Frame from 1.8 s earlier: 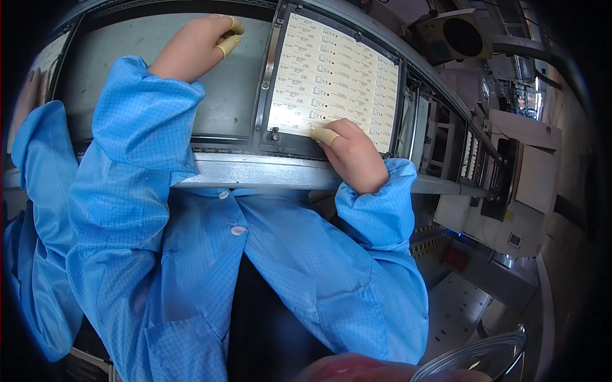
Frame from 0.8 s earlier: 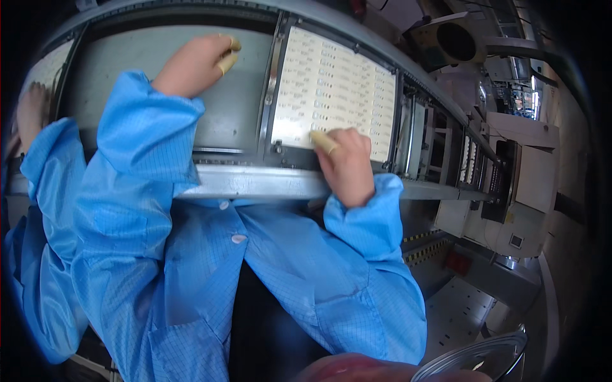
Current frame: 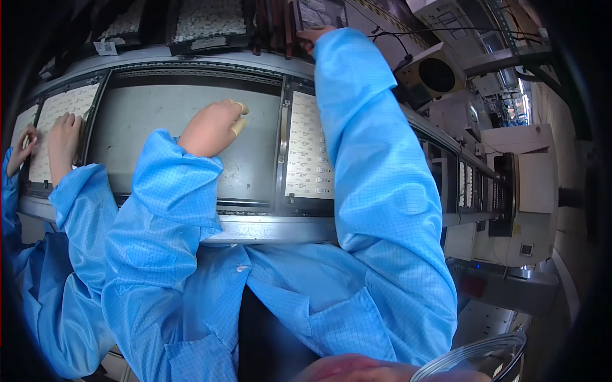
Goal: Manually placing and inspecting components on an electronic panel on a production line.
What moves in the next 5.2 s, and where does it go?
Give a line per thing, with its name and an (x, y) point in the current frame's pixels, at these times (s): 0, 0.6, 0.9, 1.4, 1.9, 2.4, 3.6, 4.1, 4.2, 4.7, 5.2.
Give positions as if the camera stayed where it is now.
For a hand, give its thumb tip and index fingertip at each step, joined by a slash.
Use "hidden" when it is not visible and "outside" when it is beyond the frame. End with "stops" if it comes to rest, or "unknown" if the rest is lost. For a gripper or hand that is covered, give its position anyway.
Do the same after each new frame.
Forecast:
long red hold-down bar: hidden hidden hidden hidden hidden hidden (339, 164) (338, 147) (338, 145) (334, 147) (333, 146)
left hand: (241, 121)/(242, 113) (357, 160)/(378, 140) (363, 163)/(380, 137) (362, 164)/(378, 143) (354, 163)/(379, 140) (301, 58)/(283, 50) (290, 158)/(307, 144) (306, 103)/(289, 99) (304, 100)/(288, 98) (334, 126)/(325, 119) (343, 146)/(334, 140)
right hand: (297, 36)/(305, 38) (376, 195)/(389, 170) (367, 191)/(379, 166) (394, 191)/(401, 183) (374, 161)/(378, 165) (393, 190)/(397, 185) (359, 173)/(360, 163) (333, 158)/(342, 132) (332, 159)/(342, 133) (327, 158)/(348, 133) (321, 159)/(349, 133)

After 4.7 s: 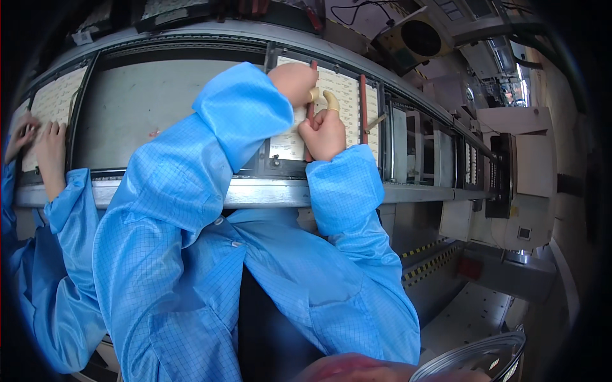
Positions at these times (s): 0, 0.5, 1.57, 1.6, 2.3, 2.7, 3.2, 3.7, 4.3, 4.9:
white circuit panel in black carrier: (327, 113) (327, 113) (403, 133) (407, 136) (429, 132) (405, 129) stops
white circuit panel in black carrier: (55, 110) (55, 110) (54, 116) (57, 112) (96, 112) (84, 114) (89, 112) (94, 109) stops
long red hold-down bar: (311, 109) (309, 108) (400, 127) (400, 127) hidden hidden hidden hidden hidden hidden
left hand: (310, 89)/(301, 84) (320, 107)/(311, 103) (81, 144)/(68, 149) (83, 145)/(70, 150) (175, 151)/(162, 146) (119, 192)/(122, 174) (62, 151)/(64, 138) (60, 142)/(63, 133) (54, 143)/(55, 133) (48, 145)/(46, 136)
right hand: (306, 123)/(326, 96) (300, 124)/(327, 96) (381, 155)/(404, 150) (387, 155)/(410, 151) (388, 113)/(406, 105) (117, 121)/(113, 107) (122, 114)/(118, 107) (148, 124)/(144, 121) (138, 131)/(136, 119) unknown

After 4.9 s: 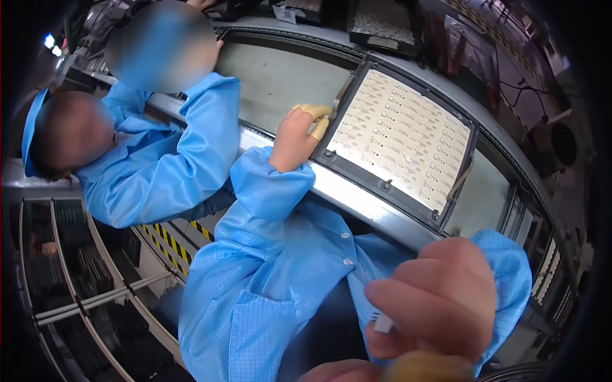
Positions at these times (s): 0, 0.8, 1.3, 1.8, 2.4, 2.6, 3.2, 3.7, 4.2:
small white connector: (382, 323) hidden hidden hidden hidden hidden (433, 189) (434, 192) (436, 196)
left hand: (327, 122)/(330, 112) (319, 118)/(323, 108) (316, 120)/(321, 109) (307, 120)/(308, 109) (133, 124)/(95, 129) (120, 123)/(104, 109) (352, 144)/(362, 135) (362, 142)/(368, 134) (372, 144)/(374, 139)
right hand: (368, 334)/(366, 304) (323, 253)/(307, 211) (290, 272)/(264, 247) (381, 206)/(365, 182) (467, 186)/(466, 166) (471, 192)/(471, 171) (434, 196)/(437, 187) (432, 197)/(435, 186) (435, 202)/(438, 189)

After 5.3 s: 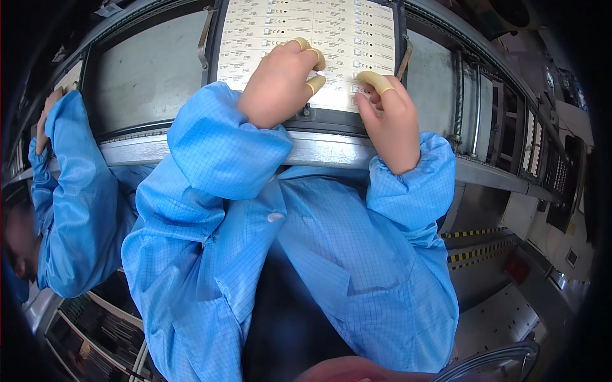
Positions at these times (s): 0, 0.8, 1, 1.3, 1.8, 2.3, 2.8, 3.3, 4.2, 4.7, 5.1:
small white connector: (320, 74) (262, 74) (267, 77) (272, 78) hidden hidden hidden hidden hidden hidden (290, 73)
small white connector: hidden hidden hidden hidden hidden hidden hidden (325, 1) (374, 60) (392, 91) (376, 95)
small white connector: hidden hidden hidden hidden hidden hidden hidden hidden hidden (284, 63) (281, 88)
left hand: (318, 78)/(319, 62) (258, 79)/(261, 70) (263, 82)/(267, 71) (266, 87)/(268, 78) (197, 7)/(197, 2) (221, 3)/(221, 1) (222, 8)/(221, 6) (200, 15)/(203, 9) (323, 55)/(337, 46) (280, 71)/(287, 56) (269, 91)/(280, 80)
right hand: (362, 95)/(363, 81) (384, 96)/(383, 83) (386, 98)/(383, 86) (386, 96)/(383, 84) outside outside outside (317, 14)/(310, 3) (397, 82)/(397, 81) (388, 95)/(388, 82) (381, 100)/(378, 89)

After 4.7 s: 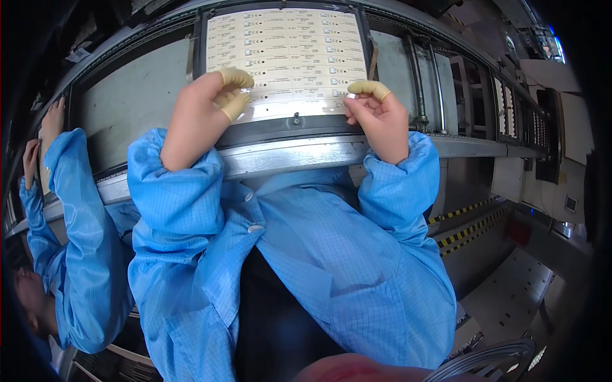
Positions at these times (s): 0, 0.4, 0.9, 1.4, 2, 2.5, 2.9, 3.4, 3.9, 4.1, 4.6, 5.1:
long red hold-down bar: hidden hidden hidden hidden hidden hidden hidden outside (298, 35) (284, 58) (334, 48) (331, 51)
small white connector: (351, 95) (337, 102) (344, 101) (338, 105) (339, 104) (334, 105) hidden hidden hidden hidden hidden hidden
small white connector: (245, 91) (247, 114) (255, 110) (254, 111) (252, 112) (252, 112) (252, 112) (252, 112) (252, 112) hidden hidden hidden
left hand: (243, 98)/(246, 83) (236, 119)/(244, 107) (245, 121)/(252, 110) (246, 111)/(251, 95) (177, 43)/(178, 33) (185, 47)/(187, 36) (178, 45)/(183, 36) (183, 48)/(187, 39) (263, 27)/(271, 29) (299, 35)/(300, 46) (294, 52)/(309, 22) (299, 66)/(328, 32)
right hand: (348, 99)/(346, 87) (343, 105)/(339, 95) (347, 107)/(346, 95) (346, 111)/(343, 101) (348, 111)/(342, 102) (301, 28)/(302, 13) outside outside (327, 111)/(327, 61) (316, 134)/(311, 91) (339, 90)/(347, 55) (332, 88)/(338, 58)

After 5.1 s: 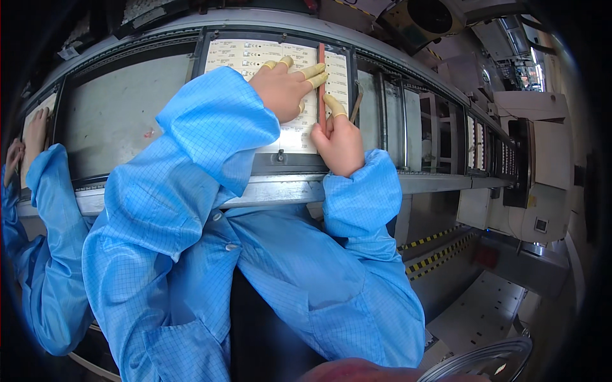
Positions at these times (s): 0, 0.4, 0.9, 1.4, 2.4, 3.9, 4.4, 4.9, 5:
long red hold-down bar: hidden hidden hidden hidden outside (266, 86) (265, 89) (257, 86) (248, 81)
left hand: (289, 102)/(321, 72) (315, 113)/(323, 74) (324, 124)/(322, 73) (319, 118)/(320, 72) (184, 71)/(186, 60) (211, 67)/(204, 70) (245, 56)/(235, 56) (148, 88)/(141, 79) (98, 117)/(89, 113)
right hand: (317, 127)/(326, 99) (353, 139)/(355, 132) (337, 117)/(339, 115) (319, 99)/(323, 97) outside (266, 121)/(274, 89) (259, 121)/(282, 85) (240, 120)/(255, 92) (210, 128)/(223, 104)

